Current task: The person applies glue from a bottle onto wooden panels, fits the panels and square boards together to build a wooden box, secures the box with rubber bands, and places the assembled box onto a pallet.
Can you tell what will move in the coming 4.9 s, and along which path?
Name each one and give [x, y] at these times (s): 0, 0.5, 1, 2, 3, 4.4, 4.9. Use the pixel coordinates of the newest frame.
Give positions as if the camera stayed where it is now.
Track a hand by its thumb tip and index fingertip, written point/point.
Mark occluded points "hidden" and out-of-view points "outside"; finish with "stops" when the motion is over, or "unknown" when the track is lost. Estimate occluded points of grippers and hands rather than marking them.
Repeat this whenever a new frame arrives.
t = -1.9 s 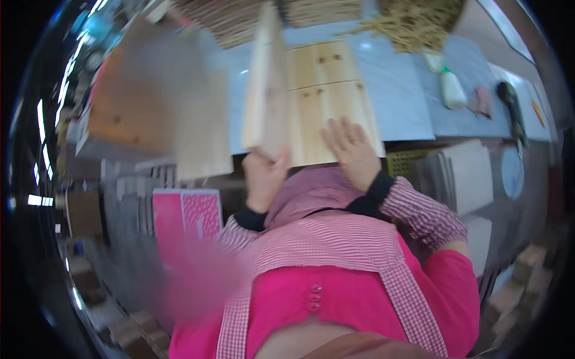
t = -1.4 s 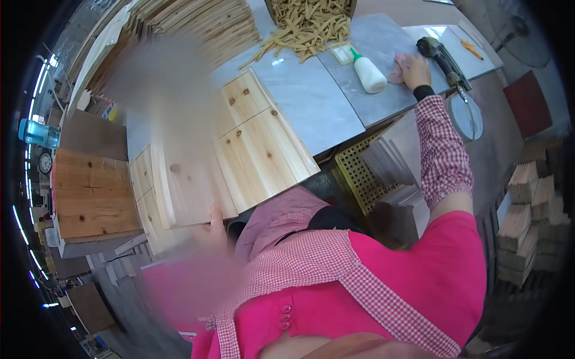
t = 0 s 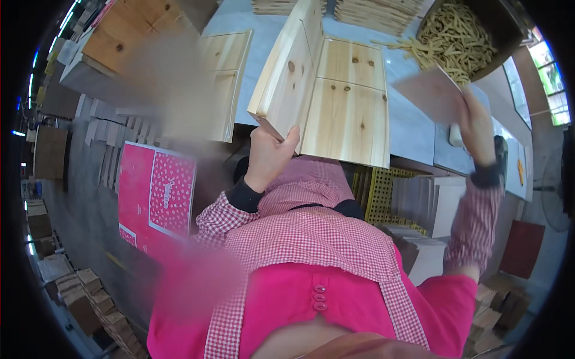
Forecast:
pine side panel: [289, 67] [284, 69] [289, 68] [293, 70] [298, 80] [298, 72] [298, 72]
thin square board: [431, 94] [358, 23] [355, 23] [355, 22] [361, 19] stops
thin square board: hidden hidden hidden hidden [466, 212] [423, 115] [357, 54]
left hand: [296, 127]/[292, 126] [291, 132]/[287, 120] [297, 137]/[290, 124] [299, 140]/[290, 126] [290, 155]/[288, 142] [342, 178]/[346, 175] [283, 139]/[270, 110]
right hand: [462, 102]/[460, 93] [372, 7]/[373, 4] [356, 14]/[362, 6] [354, 15]/[358, 7] [453, 135]/[469, 125] [448, 136]/[464, 128] [386, 59]/[392, 42]

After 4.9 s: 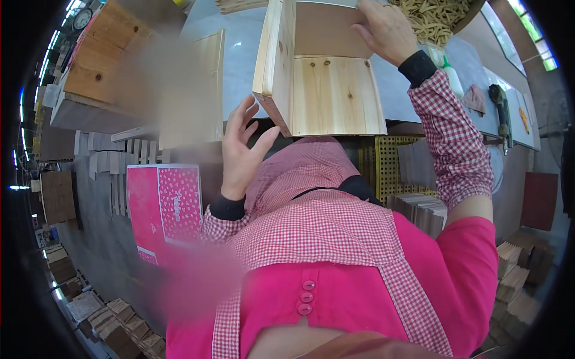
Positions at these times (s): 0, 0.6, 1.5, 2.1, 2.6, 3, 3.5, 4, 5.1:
pine side panel: [277, 58] [278, 52] [284, 51] [284, 51] [284, 51] [260, 61] [252, 68] [256, 62] [271, 51]
cross-braced pine side panel: hidden hidden outside outside [480, 70] [436, 69] [434, 64] [423, 50] [412, 42]
left hand: [274, 129]/[255, 103] [295, 114]/[281, 134] outside outside outside outside outside outside outside
right hand: [361, 28]/[363, 9] [347, 23]/[355, 8] [378, 27]/[388, 5] outside [478, 131]/[480, 122] [435, 144]/[441, 128] [427, 117]/[432, 101] [419, 105]/[421, 86] [411, 113]/[414, 100]

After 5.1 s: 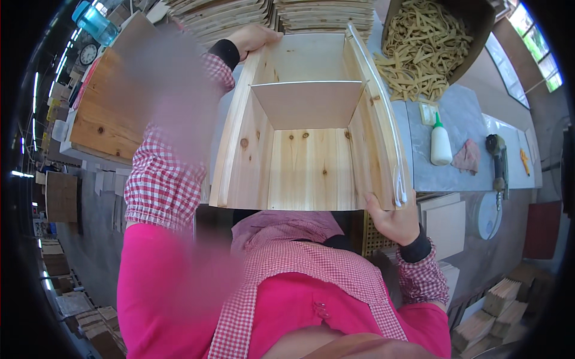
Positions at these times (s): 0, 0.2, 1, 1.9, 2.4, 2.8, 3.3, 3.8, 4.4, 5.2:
pine side panel: [244, 126] [247, 129] [249, 144] [244, 203] stops
cross-braced pine side panel: [376, 121] [374, 121] [372, 130] [368, 195] stops
framed pine panel: hidden hidden hidden [184, 160] [290, 61] [330, 80] [309, 96] [313, 118] [312, 128] [306, 112]
left hand: [282, 35]/[283, 42] [282, 36]/[283, 41] [289, 81]/[281, 80] [174, 185]/[180, 176] [251, 206]/[237, 174] [280, 222]/[255, 201] [245, 195]/[230, 165] [230, 190]/[224, 166] [212, 199]/[213, 167] [214, 197]/[212, 182]
right hand: [373, 195]/[378, 181] [370, 194]/[377, 185] [363, 194]/[368, 193] [437, 217]/[454, 190] [301, 282]/[235, 296] [373, 185]/[341, 160] [348, 175]/[318, 154] [385, 198]/[392, 175] [413, 175]/[415, 153] unknown

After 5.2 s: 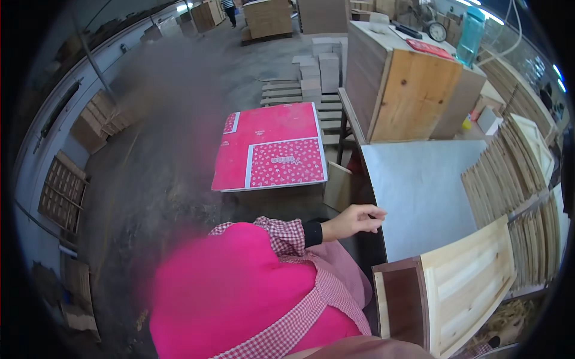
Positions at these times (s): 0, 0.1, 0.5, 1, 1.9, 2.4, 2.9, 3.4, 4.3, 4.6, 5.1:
tan rubber band: hidden hidden hidden hidden hidden [516, 323] [422, 302] [450, 295] [443, 290] [437, 274] [465, 275]
left hand: [379, 223]/[386, 214] [378, 223]/[386, 213] [382, 207]/[393, 199] [432, 184]/[444, 174] [363, 197]/[370, 188] [392, 188]/[400, 179] [444, 305]/[475, 283] [401, 221]/[401, 215] [375, 256]/[383, 263] outside outside

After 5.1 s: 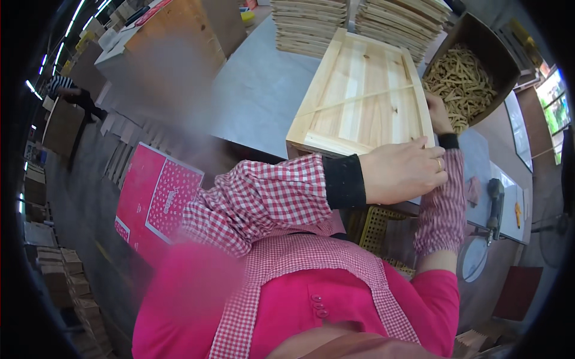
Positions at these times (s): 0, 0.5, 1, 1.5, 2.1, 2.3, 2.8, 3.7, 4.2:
pine side panel: [293, 151] [293, 151] [293, 151] [293, 151] [293, 151] [293, 151] [293, 151] [289, 159] [295, 162]
tan rubber band: [364, 97] [337, 102] [375, 77] [375, 77] [375, 77] [375, 77] [375, 77] [376, 80] [376, 82]
tan rubber band: hidden hidden hidden hidden [393, 213] [338, 230] [344, 181] [356, 145] hidden
left hand: [424, 186]/[429, 177] [306, 149]/[302, 116] [286, 145]/[294, 120] [301, 145]/[307, 117] [318, 232]/[324, 207] [329, 241]/[331, 229] [257, 175]/[245, 166] [274, 179]/[289, 171] [352, 47]/[352, 61]
right hand: [415, 99]/[416, 100] [349, 103]/[356, 96] [419, 67]/[423, 71] [431, 135]/[436, 136] [392, 217]/[395, 214] [334, 231]/[339, 226] [461, 200]/[462, 212] [409, 207]/[407, 203] [419, 75]/[415, 83]

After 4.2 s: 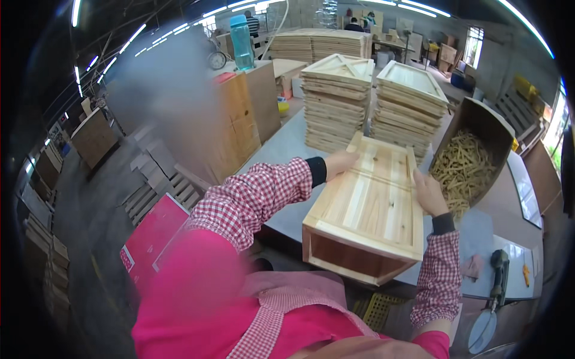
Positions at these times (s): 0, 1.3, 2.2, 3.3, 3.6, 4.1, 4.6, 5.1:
pine side panel: [307, 244] hidden hidden hidden hidden [245, 197] [301, 248] hidden
grooved knotty pine panel: [346, 260] hidden hidden [371, 111] [358, 105] [252, 136] [293, 214] [290, 219]
thin square board: hidden [367, 114] hidden [348, 119] [337, 114] [266, 172] [325, 228] [339, 236]
cross-braced pine side panel: [397, 269] hidden [384, 190] [400, 157] [390, 150] [309, 132] [348, 174] [346, 171]
framed pine panel: [370, 197] [351, 187] [332, 183] [342, 190] [339, 186] [323, 200] hidden hidden
tan rubber band: [382, 180] [344, 201] [336, 202] [342, 198] [338, 194] [326, 208] [340, 162] [344, 155]
left hand: [364, 150]/[364, 161] [319, 155]/[317, 152] [405, 156]/[411, 143] [310, 102]/[322, 103] [293, 106]/[310, 107] [238, 208]/[250, 190] [319, 262]/[325, 251] [326, 232]/[323, 233]
right hand: [417, 171]/[415, 177] [388, 195]/[404, 177] [383, 193]/[374, 198] [370, 220]/[383, 213] [370, 217]/[381, 207] [375, 179]/[373, 163] [391, 177]/[381, 171] [390, 177]/[383, 171]

